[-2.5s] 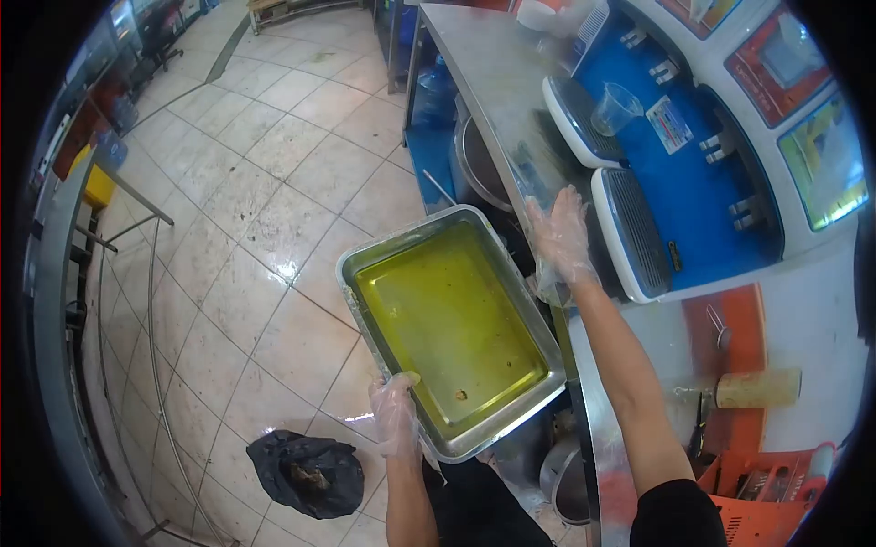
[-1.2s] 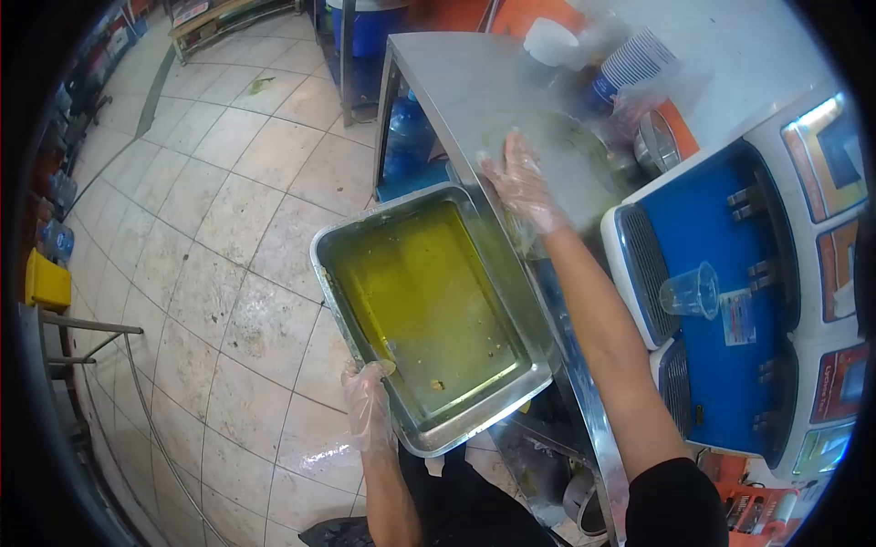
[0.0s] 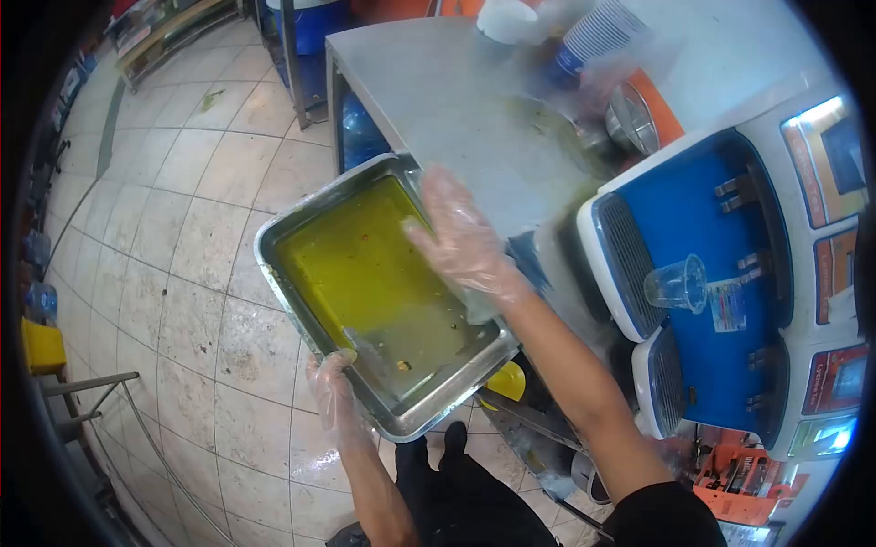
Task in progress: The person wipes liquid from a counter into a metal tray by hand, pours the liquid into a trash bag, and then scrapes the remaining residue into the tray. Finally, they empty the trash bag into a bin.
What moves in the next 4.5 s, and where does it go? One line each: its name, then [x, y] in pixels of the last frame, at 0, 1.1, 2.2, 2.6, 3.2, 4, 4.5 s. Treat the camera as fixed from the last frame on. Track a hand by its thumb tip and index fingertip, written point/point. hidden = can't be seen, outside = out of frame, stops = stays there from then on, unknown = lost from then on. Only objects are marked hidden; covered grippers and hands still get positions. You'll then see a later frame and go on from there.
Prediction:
rectangular metal tray: [386, 294] [472, 480] [533, 516] [537, 520] [526, 525] [551, 532] [531, 518]
left hand: [349, 354]/[332, 338] [454, 543]/[443, 531] outside outside/[515, 546] outside outside [524, 546]/[513, 542]
right hand: [414, 226]/[434, 176] [676, 458]/[675, 449] [663, 370]/[662, 358] [629, 506]/[626, 487] outside/[574, 539] [603, 544]/[604, 530] [645, 445]/[653, 421]

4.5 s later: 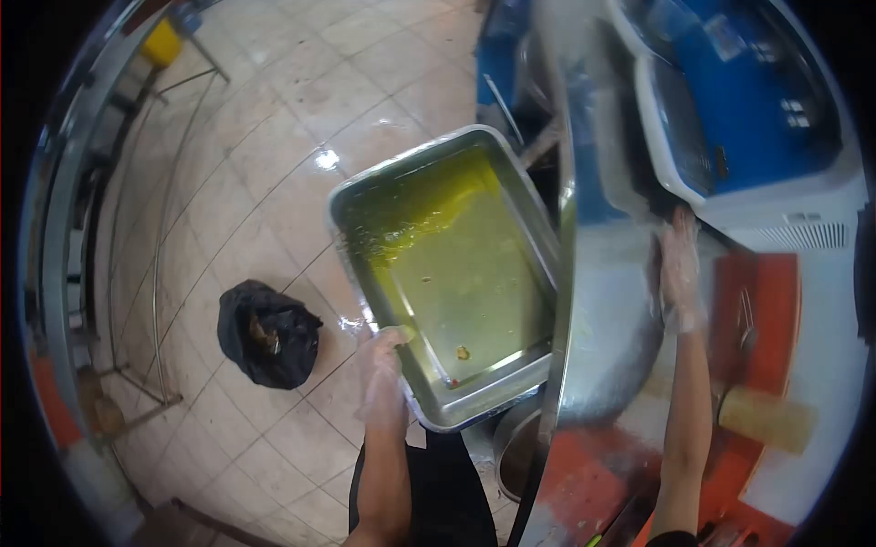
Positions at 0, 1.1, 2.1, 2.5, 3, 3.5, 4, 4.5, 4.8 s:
rectangular metal tray: [449, 276] [331, 334] [261, 338] [241, 344] [270, 334] [340, 348] [347, 329] [448, 283] [494, 269]
left hand: [399, 331]/[393, 317] [328, 385]/[324, 376] [241, 370]/[242, 372] [232, 379]/[235, 381] [229, 368]/[235, 370] [263, 365]/[253, 380] [317, 368]/[320, 363] [394, 323]/[371, 308] [457, 307]/[419, 295]
right hand: [665, 231]/[678, 208] [404, 359]/[407, 356] [297, 361]/[297, 339] [274, 372]/[260, 351] [314, 370]/[306, 340] [376, 386]/[376, 383] [431, 367]/[441, 365] [722, 273]/[724, 261] [714, 192]/[716, 182]

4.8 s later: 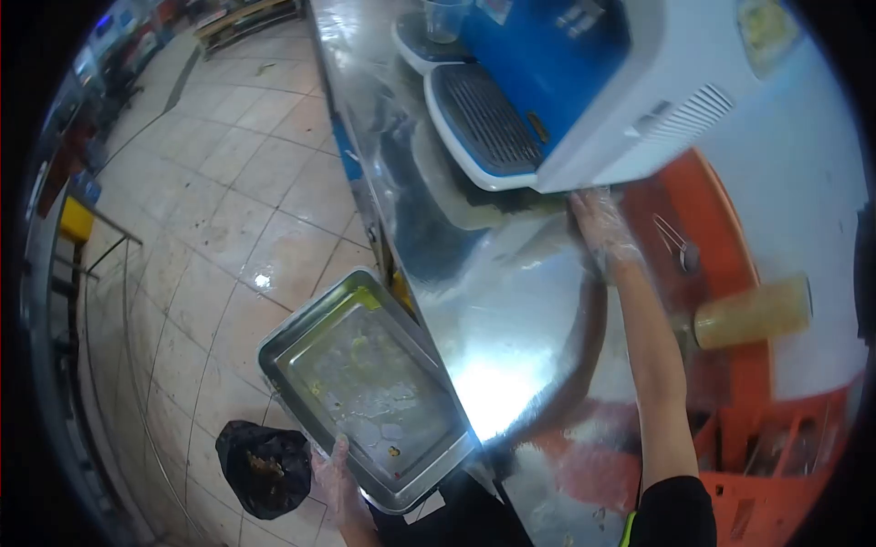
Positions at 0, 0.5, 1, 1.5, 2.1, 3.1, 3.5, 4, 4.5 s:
rectangular metal tray: [370, 390] [360, 391] [334, 457] [382, 432] [352, 376] [348, 356] [348, 355] [356, 360] [359, 363]
scraper with black and yellow handle: [682, 339] [682, 339] [682, 339] [682, 339] [661, 397] [430, 385] [379, 375] [458, 454] [491, 399]
left hand: [344, 438]/[323, 430] [350, 435]/[333, 427] [304, 501]/[297, 485] [336, 488]/[343, 474] [300, 420]/[297, 433] [313, 381]/[315, 377] [320, 375]/[316, 368] [324, 357]/[321, 349] [330, 357]/[326, 351]
right hand: [576, 200]/[580, 182] [412, 342]/[411, 284] [394, 503]/[392, 485] [709, 355]/[727, 339] [678, 423]/[679, 405] [432, 418]/[432, 399] [388, 405]/[381, 387] [449, 472]/[458, 461] [480, 417]/[490, 407]

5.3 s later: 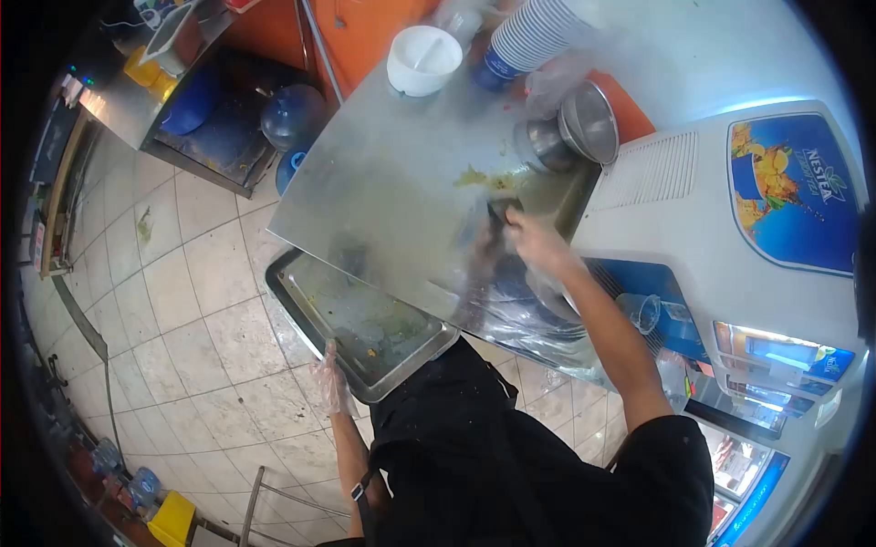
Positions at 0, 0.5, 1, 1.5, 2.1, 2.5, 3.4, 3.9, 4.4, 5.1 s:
rectangular metal tray: [359, 321] [359, 321] [357, 317] [350, 323] [347, 315] [347, 315] [348, 311] [348, 314] [339, 318] [257, 413]
scraper with black and yellow handle: [506, 213] [519, 183] [544, 171] [482, 163] [363, 287] [483, 180] [506, 144] [419, 185] [321, 300] [286, 395]
left hand: [333, 343]/[331, 347] [332, 342]/[332, 344] [333, 342]/[333, 343] [335, 346]/[343, 347] [337, 349]/[336, 351] [331, 350]/[331, 352] [331, 354]/[333, 354] [330, 352]/[329, 350] [329, 364]/[329, 364] [280, 450]/[280, 442]
right hand: [511, 224]/[509, 209] [535, 199]/[532, 180] [567, 179]/[554, 165] [511, 169]/[487, 161] [390, 285]/[377, 288] [524, 187]/[498, 181] [527, 147]/[509, 138] [449, 183]/[429, 182] [352, 303]/[328, 291] [306, 386]/[269, 383]

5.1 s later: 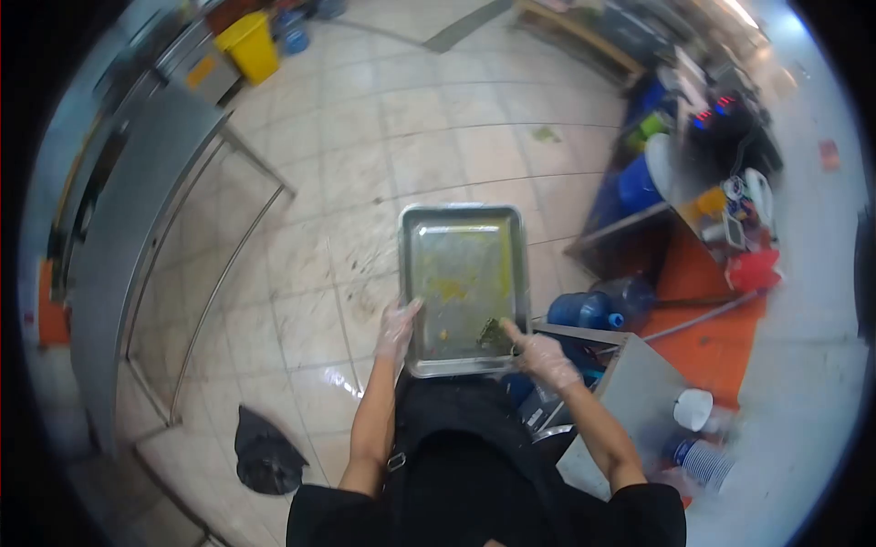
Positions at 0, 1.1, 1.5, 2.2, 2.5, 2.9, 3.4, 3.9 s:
rectangular metal tray: [464, 289] [355, 303] [338, 416] [425, 461] [451, 404] [473, 321] [471, 292] [462, 301]
scraper with black and yellow handle: [498, 336] [384, 288] [354, 376] [467, 320] stops
left hand: [420, 304]/[417, 298] [368, 344]/[356, 352] [376, 448]/[372, 449] [445, 409]/[453, 410] [440, 349]/[449, 343] [453, 282]/[448, 278] [462, 262]/[460, 260] [458, 271]/[456, 269]
right hand: [513, 363]/[509, 320] [394, 239]/[382, 234] [341, 325]/[346, 322] [359, 459]/[359, 456] [360, 462]/[363, 462] [263, 356]/[261, 356] [276, 294]/[273, 298] [276, 275]/[268, 282]

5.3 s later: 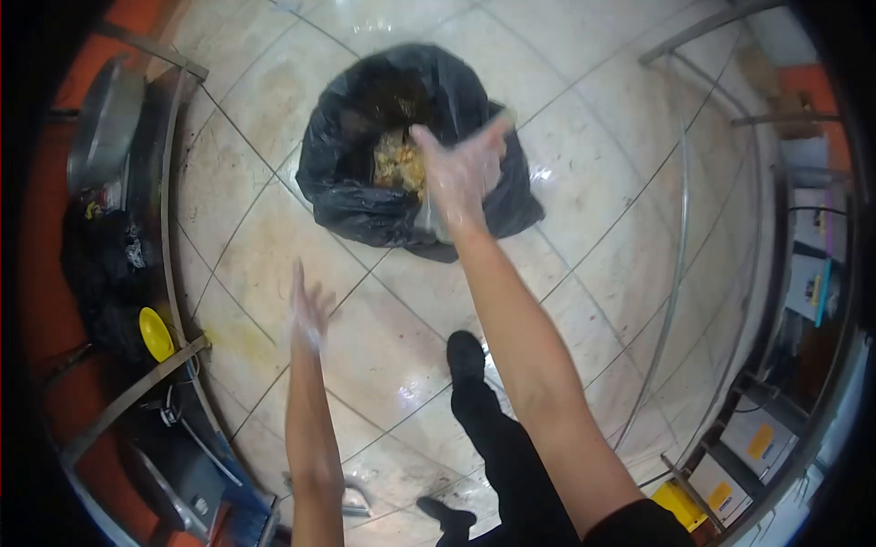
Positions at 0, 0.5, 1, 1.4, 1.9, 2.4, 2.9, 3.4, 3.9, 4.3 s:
black trash bag: [408, 150] [529, 226] outside outside outside outside outside outside outside hidden
left hand: [299, 278]/[307, 280] [338, 255]/[333, 230] outside outside outside outside outside outside outside unknown
right hand: [438, 137]/[499, 128] [636, 279]/[652, 262] outside outside outside outside outside outside outside unknown

